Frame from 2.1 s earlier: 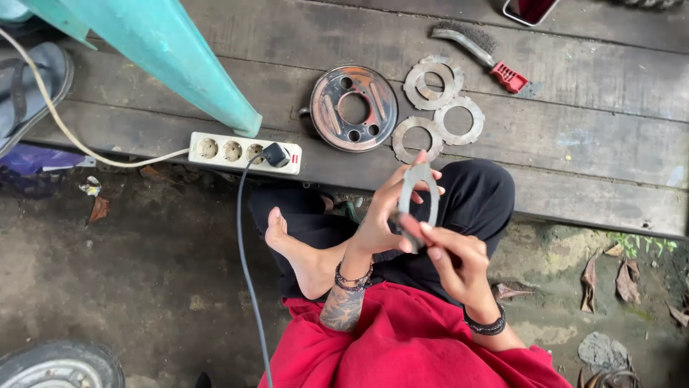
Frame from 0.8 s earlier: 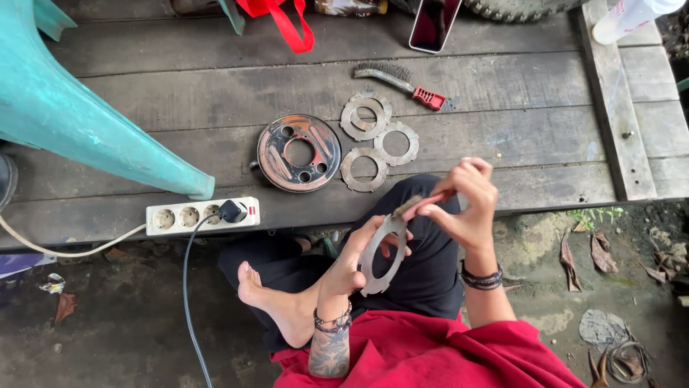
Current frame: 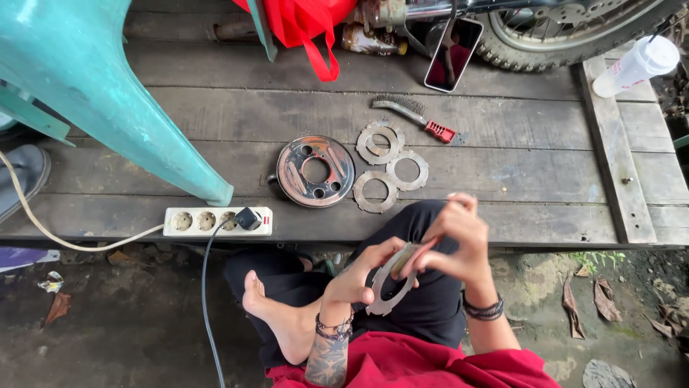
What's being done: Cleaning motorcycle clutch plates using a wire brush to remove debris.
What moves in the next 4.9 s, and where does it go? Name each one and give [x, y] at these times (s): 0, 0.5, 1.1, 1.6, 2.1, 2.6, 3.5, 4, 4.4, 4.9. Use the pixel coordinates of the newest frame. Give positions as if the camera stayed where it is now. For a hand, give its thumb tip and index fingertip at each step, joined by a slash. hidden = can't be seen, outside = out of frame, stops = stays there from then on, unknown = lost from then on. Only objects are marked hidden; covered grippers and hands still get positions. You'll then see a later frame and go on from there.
toothed steel clutch plate: [394, 279] [393, 274] [390, 271] [396, 250] [397, 256] [349, 233] [356, 244] [363, 238] [368, 242] [373, 194]
small wire brush with slim red handle: [425, 247] [463, 213] [450, 208] [407, 235] [406, 231] [415, 235] [408, 201] [421, 211] [408, 216] [410, 177]
left hand: [367, 306]/[414, 265] [364, 307]/[417, 250] [370, 320]/[410, 251] [409, 298]/[399, 223] [410, 303]/[402, 218] [365, 278]/[336, 189] [344, 305]/[339, 202] [383, 297]/[344, 202] [391, 301]/[347, 206] [386, 244]/[362, 162]
right hand: [409, 270]/[421, 241] [437, 237]/[452, 218] [457, 204]/[456, 206] [420, 243]/[412, 221] [418, 238]/[408, 216] [425, 234]/[416, 220] [400, 200]/[390, 212] [429, 209]/[425, 194] [410, 217]/[406, 205] [404, 174]/[398, 173]

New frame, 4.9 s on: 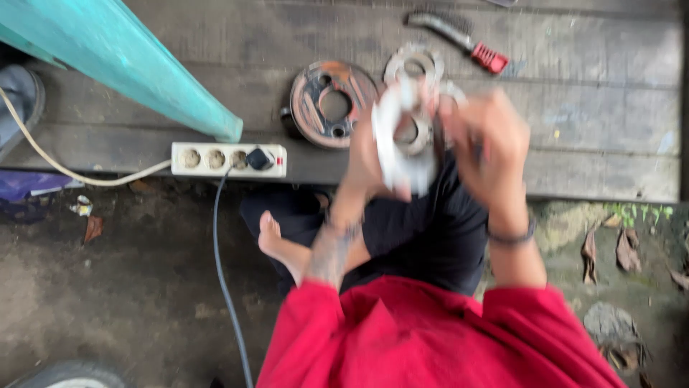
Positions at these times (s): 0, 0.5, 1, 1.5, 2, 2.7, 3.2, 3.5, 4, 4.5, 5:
toothed steel clutch plate: [407, 137] [378, 79] [383, 156] [389, 167] [405, 174] [407, 182] [407, 175] [401, 168] [395, 173] [392, 178] [395, 181]
small wire brush with slim red handle: [461, 124] [432, 63] [484, 97] [482, 99] [479, 100] [458, 102] [470, 92] [433, 135] [418, 152] [437, 137] [434, 129]
left hand: [415, 198]/[397, 93] [385, 77]/[377, 15] [360, 184]/[371, 113] [373, 201]/[377, 120] [379, 203]/[408, 144] [353, 179]/[430, 153] [368, 193]/[423, 144] [389, 202]/[396, 141] [369, 201]/[399, 128] [360, 177]/[398, 162] [356, 186]/[405, 153]
right hand: [455, 120]/[445, 115] [435, 65]/[424, 56] [424, 128]/[442, 127] [429, 134]/[442, 139] [425, 127]/[439, 132] [397, 153]/[412, 148] [427, 96]/[443, 86] [417, 129]/[417, 114] [391, 159]/[395, 150] [386, 157]/[390, 164] [397, 143]/[404, 139]

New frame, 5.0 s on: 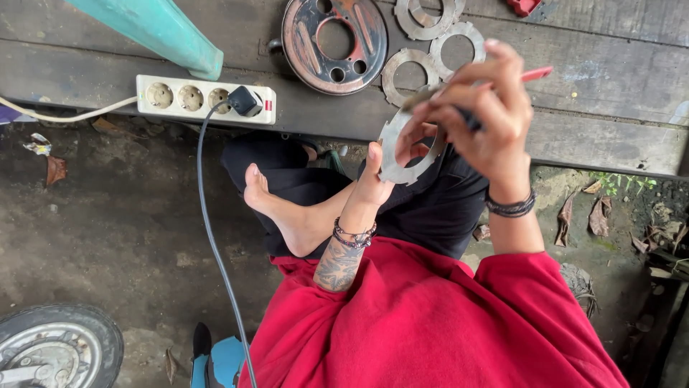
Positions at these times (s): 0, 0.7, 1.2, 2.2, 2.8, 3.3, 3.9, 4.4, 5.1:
toothed steel clutch plate: [412, 143] [406, 138] [404, 137] [432, 163] [416, 151] [418, 156] [410, 157] [405, 162] [404, 170]
small wire brush with slim red handle: [476, 88] [490, 94] [427, 164] [456, 163] [428, 179] [447, 139] [458, 158] outside outside
left hand: [369, 146]/[427, 111] [366, 175]/[415, 86] [373, 172]/[391, 82] [405, 195]/[432, 116] [395, 174]/[417, 102] [393, 172]/[418, 98] [369, 170]/[406, 90] [365, 167]/[402, 97] [365, 177]/[401, 106]
right hand: [427, 101]/[439, 98] [488, 98]/[505, 72] [417, 131]/[429, 106] [458, 142]/[474, 113] [413, 166]/[427, 146] [429, 138]/[442, 113] [438, 168]/[436, 147] outside outside

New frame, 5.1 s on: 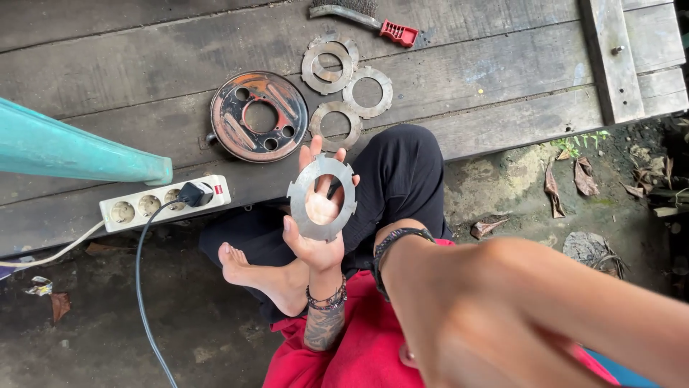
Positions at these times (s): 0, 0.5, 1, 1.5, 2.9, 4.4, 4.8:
toothed steel clutch plate: [323, 198] [319, 197] [332, 175] [320, 165] [329, 156] [318, 169] [322, 166]
small wire brush with slim red handle: [560, 343] [452, 269] [349, 131] [336, 114] [337, 112] [323, 127] [332, 138]
left hand: [286, 217]/[304, 147] [276, 216]/[299, 142] [291, 179]/[322, 137] [288, 175]/[297, 118] [306, 154]/[305, 122] [316, 171]/[305, 129] [333, 166]/[306, 135]
right hand: [575, 356]/[611, 307] [471, 269]/[431, 241] [318, 159]/[309, 153] [318, 138]/[306, 128] [307, 148]/[314, 127] [307, 147]/[314, 132] [312, 150]/[319, 130]

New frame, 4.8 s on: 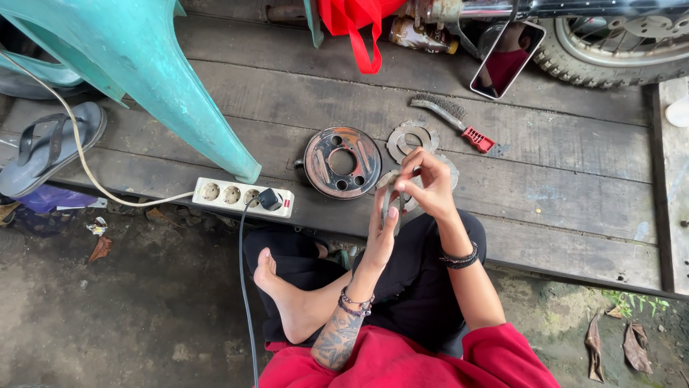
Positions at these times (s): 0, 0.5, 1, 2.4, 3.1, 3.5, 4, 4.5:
toothed steel clutch plate: [391, 204] [397, 205] [373, 202] [377, 202] [374, 199] [375, 201] stops
small wire brush with slim red handle: [407, 185] [407, 185] [396, 176] [392, 186] [398, 184] [406, 174] [397, 188] [397, 186]
left hand: [402, 203]/[386, 179] [408, 211]/[396, 183] [365, 205]/[368, 182] [365, 221]/[368, 199] [360, 206]/[370, 181] [360, 208]/[369, 184] [364, 213]/[373, 188] [364, 218]/[374, 196]
right hand: [390, 187]/[398, 177] [399, 188]/[410, 181] [388, 179]/[393, 167] [381, 191]/[386, 186] [384, 185]/[388, 181] [390, 178]/[395, 175] [382, 192]/[387, 188] [387, 192]/[391, 191]

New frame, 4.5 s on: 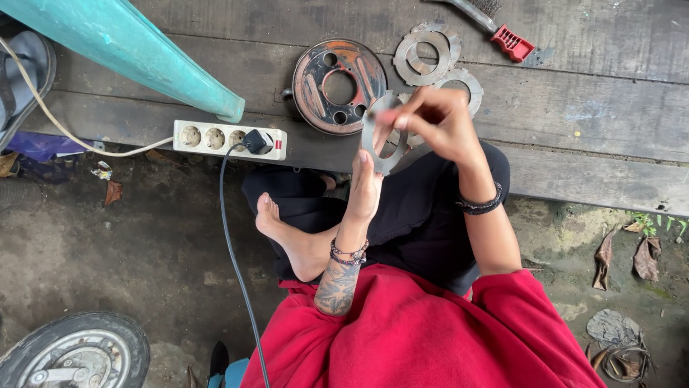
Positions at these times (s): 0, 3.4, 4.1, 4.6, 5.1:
toothed steel clutch plate: [384, 131] [391, 104] [394, 102] [429, 109] [378, 110]
small wire brush with slim red handle: [407, 113] [427, 92] [431, 84] [479, 79] outside
right hand: [393, 122]/[399, 119] [398, 100]/[417, 110] [401, 98]/[414, 111] [447, 104]/[451, 82] outside

